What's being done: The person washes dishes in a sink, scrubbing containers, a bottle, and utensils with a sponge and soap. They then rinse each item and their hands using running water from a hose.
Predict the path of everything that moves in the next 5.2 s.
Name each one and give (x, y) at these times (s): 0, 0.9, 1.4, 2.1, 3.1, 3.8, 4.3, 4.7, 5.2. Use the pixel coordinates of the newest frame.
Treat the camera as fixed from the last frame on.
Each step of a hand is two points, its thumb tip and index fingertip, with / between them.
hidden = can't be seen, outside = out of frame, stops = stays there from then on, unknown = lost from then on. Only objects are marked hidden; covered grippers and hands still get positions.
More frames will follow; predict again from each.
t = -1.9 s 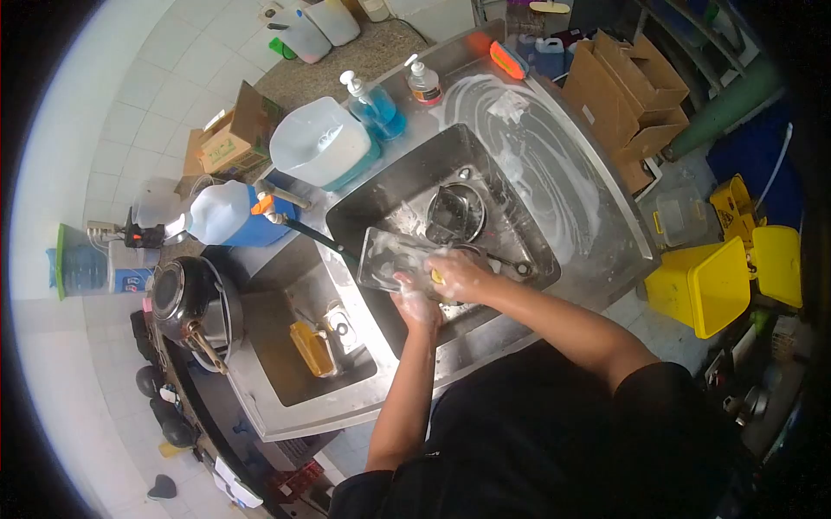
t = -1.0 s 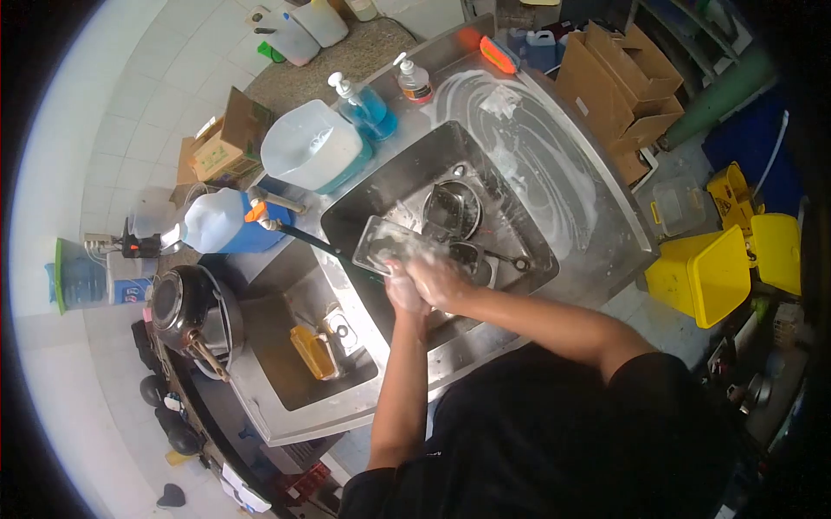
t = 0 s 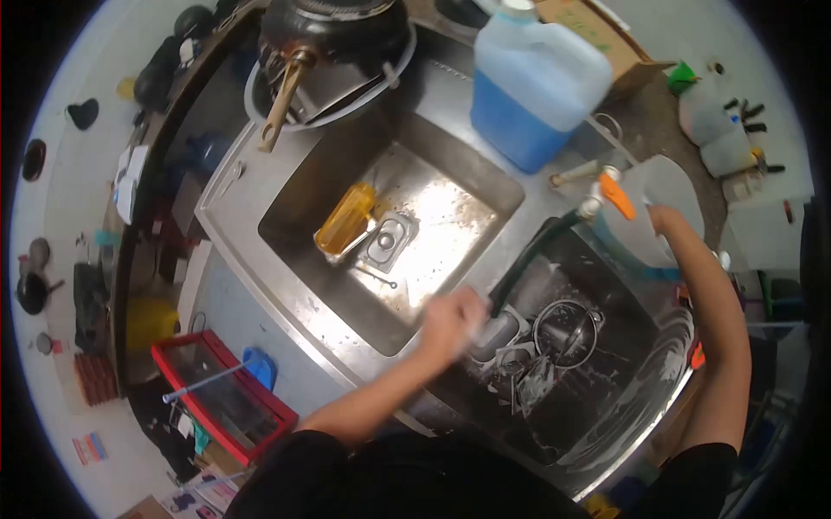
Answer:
yellow sponge: (625, 355) (603, 354) (580, 370) (625, 395) hidden (594, 355) (579, 383) (562, 374) (567, 387)
rectangular steel lid: (387, 240) (462, 265) (549, 353) (545, 387) (551, 380) stops
bunch of utensils with teal strainer: hidden (393, 247) (393, 247) (393, 247) (399, 230) (527, 338) (565, 372) (528, 384) (556, 357)
left hand: (481, 301)/(476, 310) (461, 304)/(447, 295) (536, 358)/(531, 343) (554, 349)/(551, 346) (397, 240)/(392, 229) (518, 344)/(525, 315) (560, 392)/(572, 372) (542, 388)/(548, 375) (568, 380)/(559, 388)
right hand: (649, 234)/(643, 220) (609, 345)/(620, 330) (584, 360)/(589, 358) (650, 388)/(658, 379) (643, 244)/(644, 233) (578, 371)/(602, 332) (576, 385)/(583, 373) (559, 387)/(566, 380) (559, 389)/(561, 373)

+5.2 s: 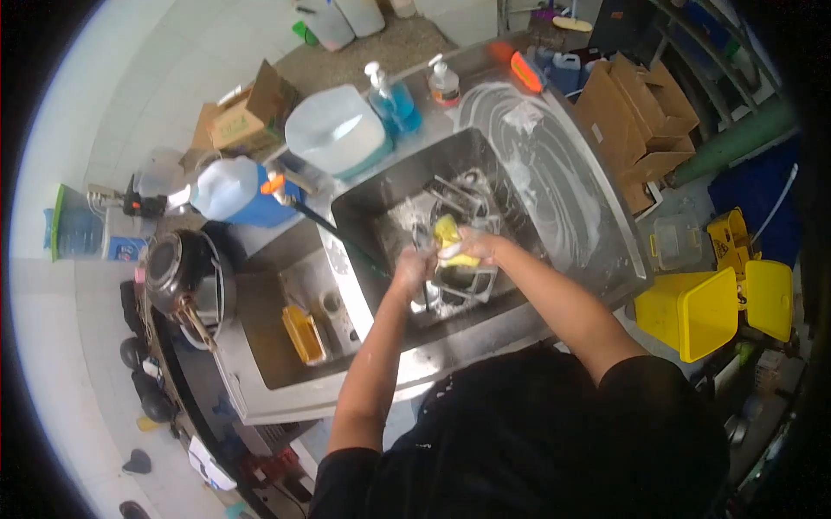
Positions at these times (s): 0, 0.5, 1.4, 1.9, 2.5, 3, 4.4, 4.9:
yellow sponge: (452, 243) (431, 264) (436, 269) (380, 211) (303, 133) (445, 255) (298, 130) (430, 239)
bunch of utensils with teal strainer: (422, 243) (413, 248) (433, 267) (416, 258) stops
black measuring spoon: (353, 336) (353, 336) (353, 336) (364, 312) (289, 301) (438, 266) hidden hidden
orange plastic bottle: (301, 333) (301, 333) (301, 333) (301, 333) (301, 333) (301, 333) (299, 315) (441, 225)
left hand: (432, 243)/(435, 253) (418, 254)/(419, 250) (415, 256)/(409, 262) (341, 310)/(356, 310) (292, 304)/(299, 298) (440, 273)/(442, 268) (262, 335)/(285, 295) (416, 216)/(442, 212)
right hand: (443, 252)/(438, 243) (431, 265)/(432, 247) (435, 283)/(425, 264) (333, 139)/(327, 136) (291, 119)/(291, 128) (446, 257)/(439, 245) (295, 142)/(300, 130) (427, 245)/(424, 232)

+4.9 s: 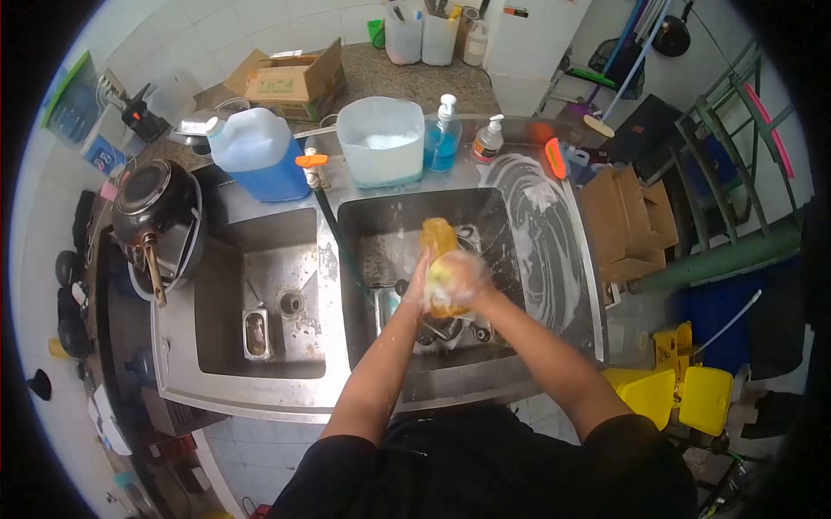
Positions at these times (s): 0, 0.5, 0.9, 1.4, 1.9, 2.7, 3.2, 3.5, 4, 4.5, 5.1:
yellow sponge: (443, 275) (458, 267) (461, 257) (371, 146) (393, 158) (467, 233) (466, 274) (461, 290) (459, 285) (432, 285) (407, 287)
orange plastic bottle: (441, 266) (416, 208) (363, 227) (365, 238) (393, 240) (437, 285) (433, 310) (432, 315) (429, 323) (413, 325) (404, 331)
left hand: (428, 249)/(451, 255) (433, 239)/(441, 236) (377, 216)/(380, 220) (357, 245)/(361, 232) (367, 230)/(389, 220) (444, 303)/(446, 259) (438, 330)/(439, 288) (426, 339)/(432, 294) (427, 347)/(424, 306) (411, 350)/(407, 312) (404, 353)/(390, 314)
right hand: (438, 279)/(439, 266) (457, 255)/(460, 246) (460, 243)/(461, 235) (378, 153)/(373, 146) (393, 171)/(389, 158) (462, 235)/(468, 218) (473, 291)/(471, 282) (449, 292)/(448, 283) (454, 301)/(454, 294) (432, 304)/(428, 283) (408, 307)/(404, 289)

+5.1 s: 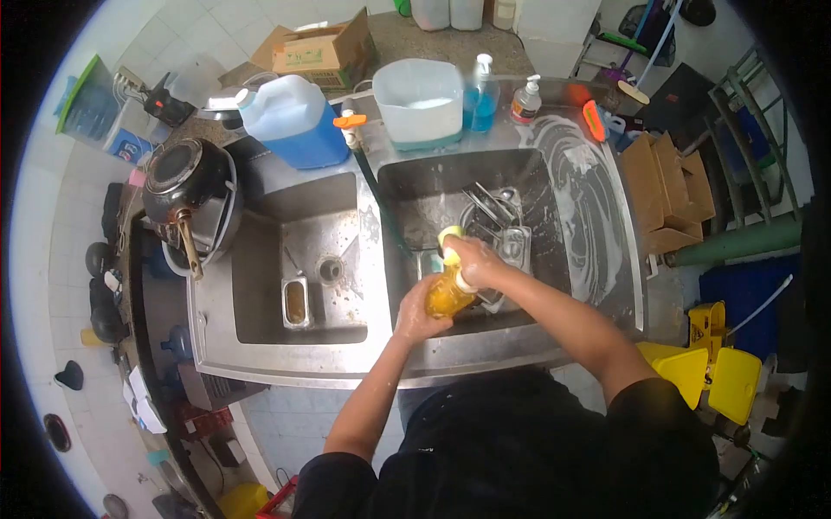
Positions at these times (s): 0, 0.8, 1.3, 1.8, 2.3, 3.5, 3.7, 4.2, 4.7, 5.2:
yellow sponge: (452, 247) (348, 103) (353, 102) (348, 101) (346, 98) (481, 272) stops
orange plastic bottle: (448, 292) (442, 290) (458, 294) (449, 293) (455, 294) (426, 275) (441, 298) (487, 292) (493, 251) (497, 232)
left hand: (449, 314)/(435, 273) (429, 275)/(422, 283) (448, 280)/(429, 287) (442, 289)/(420, 287) (449, 288)/(431, 286) (421, 251)/(417, 249) (430, 264)/(440, 268) (439, 262)/(456, 263) (478, 229)/(476, 224) (453, 225)/(475, 224)
right hand: (453, 267)/(448, 248) (332, 128)/(351, 118) (333, 123)/(354, 121) (332, 122)/(351, 116) (332, 120)/(353, 116) (477, 265)/(487, 250) (469, 282)/(479, 268) (530, 290)/(532, 274) (552, 248)/(551, 239) (532, 213)/(546, 191)

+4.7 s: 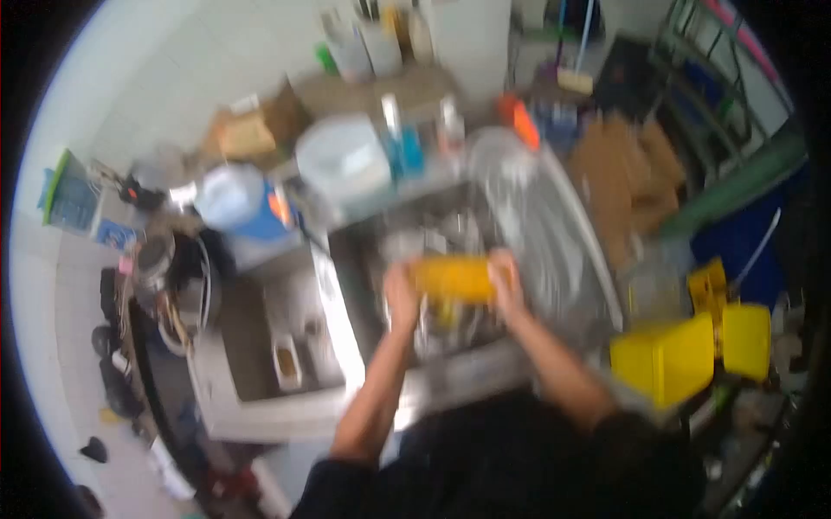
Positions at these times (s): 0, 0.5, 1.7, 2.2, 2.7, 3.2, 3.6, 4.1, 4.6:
yellow sponge: (448, 311) (448, 311) (448, 311) (448, 311) (429, 289) (477, 302) (479, 303) (461, 313) (365, 133)
orange plastic bottle: (454, 279) (452, 260) (473, 254) (493, 229) (473, 222) stops
crumpled clear plastic scrap: hidden hidden hidden hidden hidden hidden hidden (281, 283) (245, 251)
left hand: (410, 272)/(412, 266) (392, 270)/(415, 264) (422, 289)/(422, 288) (386, 305)/(393, 298) (393, 284)/(405, 285) (284, 368)/(282, 380) (303, 380)/(296, 382) (271, 280)/(273, 282) (252, 323)/(247, 330)
right hand: (492, 271)/(492, 260) (449, 249)/(459, 222) (452, 235)/(460, 218) (470, 229)/(470, 203) (406, 308)/(398, 282) (439, 314)/(445, 310) (439, 310)/(447, 304) (428, 316)/(434, 306) (335, 142)/(333, 130)

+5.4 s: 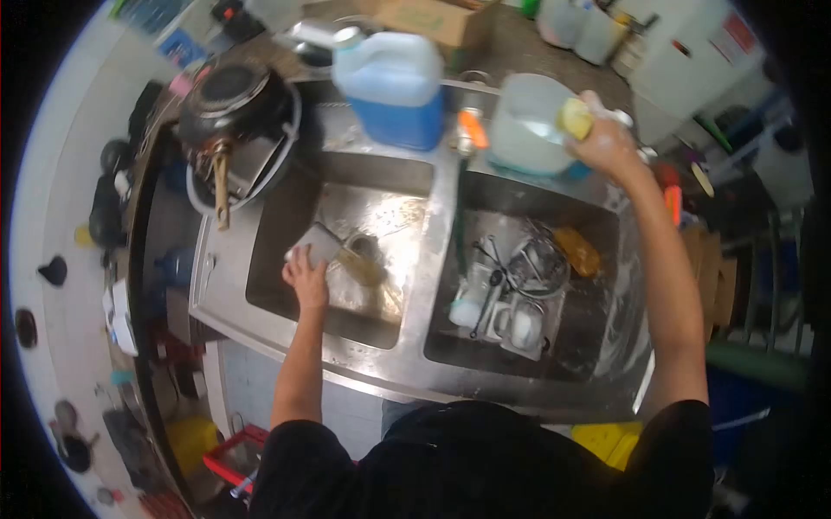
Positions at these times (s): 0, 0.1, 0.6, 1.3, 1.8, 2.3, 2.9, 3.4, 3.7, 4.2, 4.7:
yellow sponge: (576, 119) (585, 165) (490, 328) (542, 294) (566, 270) (570, 294) (575, 313) (604, 245) (594, 126) (571, 133) (574, 131)
small rectangular steel pan: (313, 248) (318, 242) (498, 292) (516, 269) (537, 289) (534, 254) (545, 310) stops
metal fork: (325, 229) (325, 229) (325, 229) (325, 229) (325, 229) (325, 229) (325, 229) (322, 218) (333, 229) (375, 267) (494, 292)
left hand: (320, 269)/(326, 262) (322, 273)/(326, 267) (497, 308)/(498, 299) (501, 276)/(526, 294) (542, 311)/(537, 304) (512, 269)/(523, 267) (375, 220)/(373, 224) (331, 234)/(334, 228) (334, 251)/(338, 246) (375, 244)/(389, 231) (516, 271)/(517, 288)
right hand: (569, 136)/(583, 111) (582, 183)/(592, 149) (511, 367)/(497, 344) (523, 339)/(512, 313) (564, 266)/(557, 271) (593, 281)/(572, 285) (549, 314)/(557, 309) (584, 221)/(589, 217) (567, 138)/(568, 138) (539, 127)/(542, 122) (570, 140)/(605, 128)

